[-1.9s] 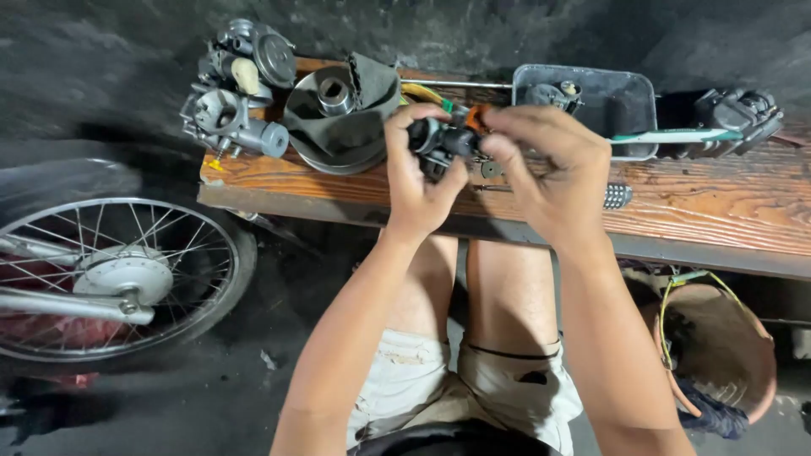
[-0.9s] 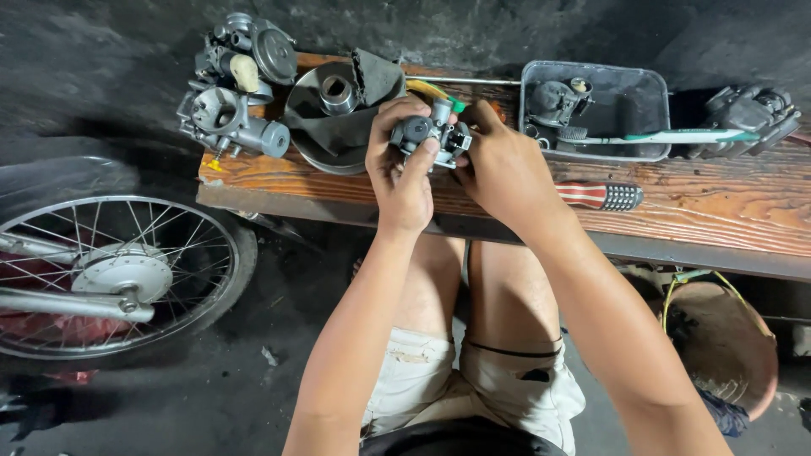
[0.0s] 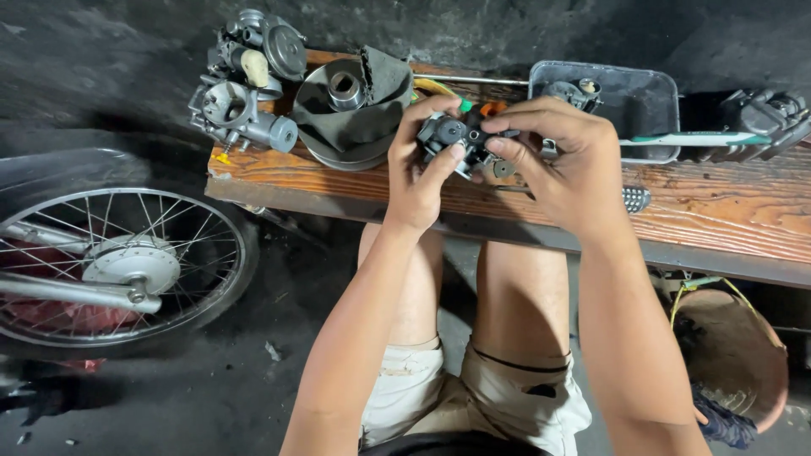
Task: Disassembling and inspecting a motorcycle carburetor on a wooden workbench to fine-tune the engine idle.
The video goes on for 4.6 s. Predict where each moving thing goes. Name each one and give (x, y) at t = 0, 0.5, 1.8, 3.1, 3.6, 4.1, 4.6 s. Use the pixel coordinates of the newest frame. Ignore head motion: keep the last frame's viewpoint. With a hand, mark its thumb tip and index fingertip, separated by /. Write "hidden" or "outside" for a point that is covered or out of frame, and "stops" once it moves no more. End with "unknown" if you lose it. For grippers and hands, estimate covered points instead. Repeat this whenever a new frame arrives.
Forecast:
small silver carburetor with black cap: (456, 139) (465, 140) (465, 137) (435, 124) (444, 127) (448, 130) (450, 131)
small round metal plate: (502, 167) (502, 167) (502, 167) (502, 167) (502, 167) (500, 168) (476, 166)
small black lever: (503, 134) (515, 136) (500, 159) hidden hidden hidden hidden
left hand: (469, 151)/(460, 105) (477, 154)/(470, 108) (458, 139)/(470, 112) (446, 134)/(424, 102) (457, 137)/(436, 102) (460, 140)/(442, 107) (465, 144)/(446, 107)
right hand: (489, 139)/(488, 130) (501, 148)/(504, 129) (481, 159)/(490, 148) (549, 170)/(546, 154) (529, 178)/(525, 164) (507, 165)/(526, 171) (524, 167)/(530, 154)

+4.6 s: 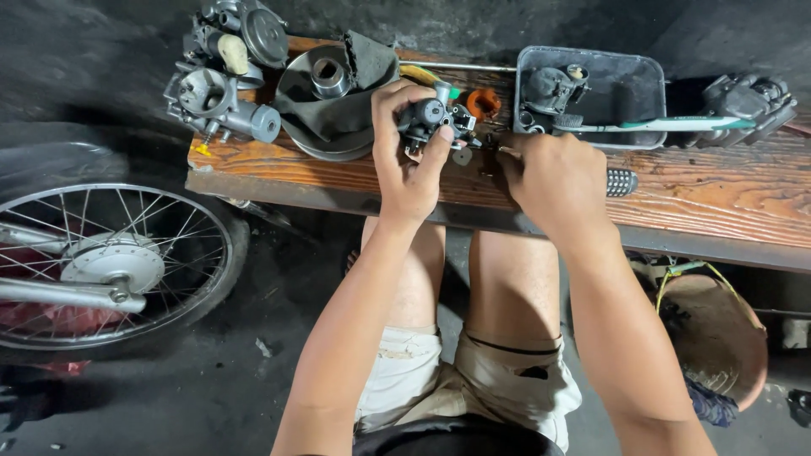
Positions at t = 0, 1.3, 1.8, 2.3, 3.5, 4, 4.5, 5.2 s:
small silver carburetor with black cap: (436, 120) (447, 124) (444, 123) (444, 117) (450, 122) stops
screwdriver with stars-and-stripes handle: (615, 182) (615, 182) (615, 182) (615, 182) (580, 189) (594, 172) (586, 170) (602, 170)
left hand: (451, 133)/(431, 96) (471, 140)/(451, 97) (465, 138)/(453, 94) (458, 131)/(443, 90) (466, 136)/(453, 92) (469, 139)/(457, 97) (469, 139)/(458, 99) (473, 141)/(465, 101)
right hand: (511, 157)/(516, 144) (482, 141)/(481, 122) (474, 127)/(474, 112) (483, 182)/(481, 163) (583, 204)/(606, 170) (599, 188)/(628, 155) (595, 184)/(617, 151) (605, 172)/(630, 139)

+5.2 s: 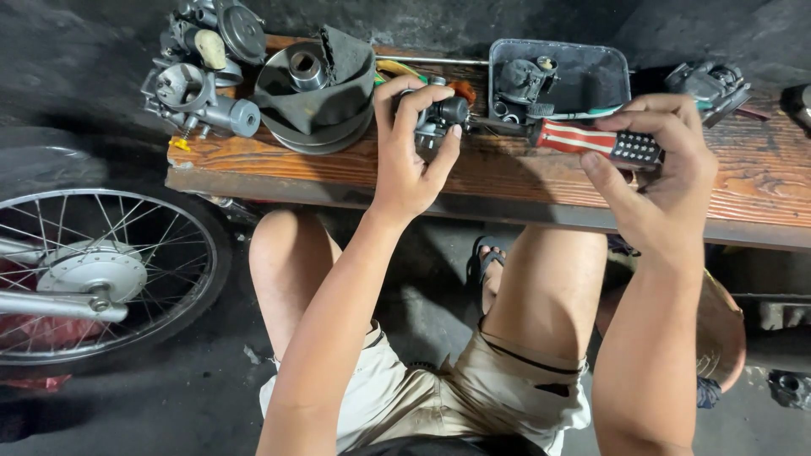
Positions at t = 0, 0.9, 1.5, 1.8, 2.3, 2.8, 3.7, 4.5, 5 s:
small silver carburetor with black cap: (438, 117) (427, 121) (425, 128) (423, 127) (424, 128) (420, 124) (422, 125) (413, 180) (410, 193)
screwdriver with stars-and-stripes handle: (580, 139) (563, 136) (557, 145) (556, 146) (558, 148) (555, 147) (547, 143) (557, 195) (554, 208)
left hand: (456, 133)/(447, 93) (446, 128)/(450, 101) (442, 133)/(443, 106) (441, 133)/(445, 106) (442, 138)/(446, 115) (438, 129)/(442, 105) (436, 129)/(440, 102) (436, 188)/(440, 163) (432, 205)/(432, 182)
right hand: (585, 157)/(607, 124) (624, 134)/(616, 117) (596, 163)/(612, 114) (606, 155)/(598, 123) (584, 162)/(616, 119) (599, 152)/(575, 118) (614, 141)/(577, 145) (592, 227)/(598, 197) (583, 240)/(592, 206)

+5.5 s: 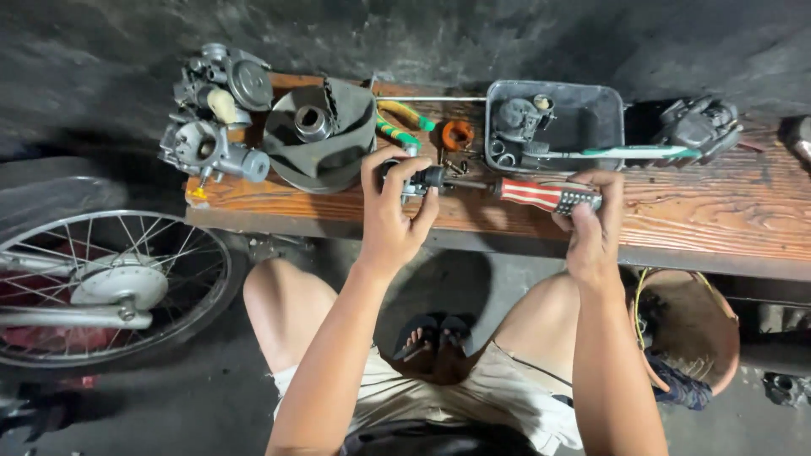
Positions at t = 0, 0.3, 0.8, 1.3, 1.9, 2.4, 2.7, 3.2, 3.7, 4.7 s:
small silver carburetor with black cap: (412, 179) (412, 167) (414, 157) (414, 158) (416, 156) (417, 155) (420, 158) stops
screwdriver with stars-and-stripes handle: (532, 194) (528, 180) (528, 167) (526, 171) (525, 173) (525, 173) (526, 169) (529, 170) (528, 173) (559, 171)
left hand: (432, 184)/(431, 161) (433, 173)/(430, 151) (433, 163)/(434, 141) (431, 163)/(435, 143) (433, 161)/(438, 143) (432, 163)/(437, 143) (435, 164)/(441, 146) (438, 166)/(446, 149) (436, 166)/(443, 147) (442, 162)/(423, 123)
right hand: (583, 202)/(578, 184) (571, 187)/(575, 161) (579, 172)/(574, 153) (571, 175)/(571, 158) (573, 165)/(558, 158) (567, 171)/(558, 161) (570, 178)/(568, 151) (577, 174)/(572, 151) (566, 173)/(561, 156) (601, 171)/(596, 160)

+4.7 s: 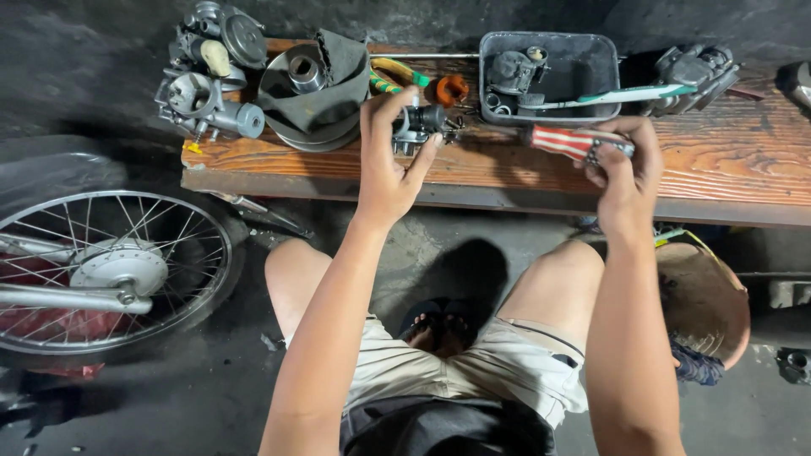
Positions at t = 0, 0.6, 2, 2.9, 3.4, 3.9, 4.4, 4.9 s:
small silver carburetor with black cap: (418, 124) (423, 142) (435, 149) (438, 154) (437, 155) stops
screwdriver with stars-and-stripes handle: (563, 142) (545, 153) (520, 134) stops
left hand: (438, 131)/(417, 88) (449, 159)/(428, 126) (463, 165)/(447, 117) (461, 165)/(449, 121) (459, 168)/(445, 122) stops
right hand: (607, 143)/(602, 132) (586, 167)/(602, 145) (468, 164)/(457, 116) (462, 164)/(455, 127) (470, 150)/(457, 119) (443, 162)/(462, 117) (459, 159)/(454, 127) (469, 145)/(454, 131)

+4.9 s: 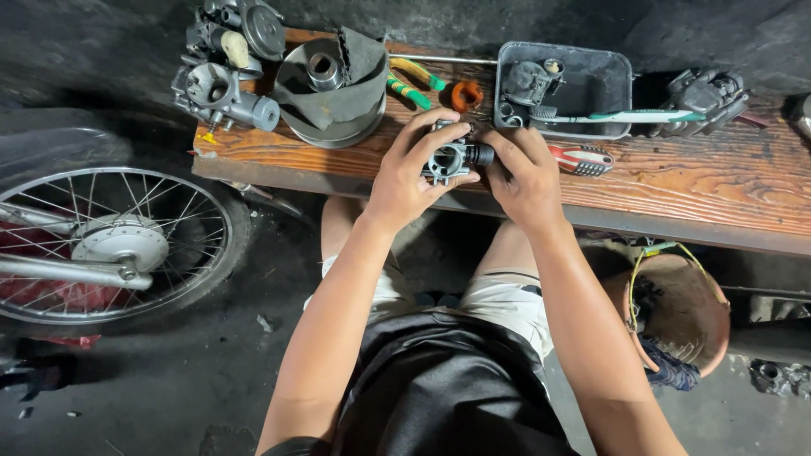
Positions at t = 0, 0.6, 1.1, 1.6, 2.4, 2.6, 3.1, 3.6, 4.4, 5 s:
small silver carburetor with black cap: (454, 156) (456, 159) (458, 161) (466, 175) (456, 161) (463, 169) (467, 176) (468, 173) (469, 174) (460, 166)
left hand: (481, 171)/(471, 126) (475, 161)/(461, 123) (480, 170)/(468, 131) (464, 183)/(490, 165) (483, 179)/(466, 132) (482, 183)/(477, 145) (484, 198)/(469, 133) (461, 172)/(481, 137) (470, 188)/(476, 145) (485, 185)/(462, 130)
right hand: (491, 148)/(478, 134) (481, 169)/(487, 128) (474, 158)/(483, 123) (495, 145)/(490, 137) (461, 176)/(475, 132) (467, 174)/(481, 132) (478, 161)/(482, 142) (496, 150)/(496, 145) (477, 154)/(490, 143) (485, 148)/(484, 143)

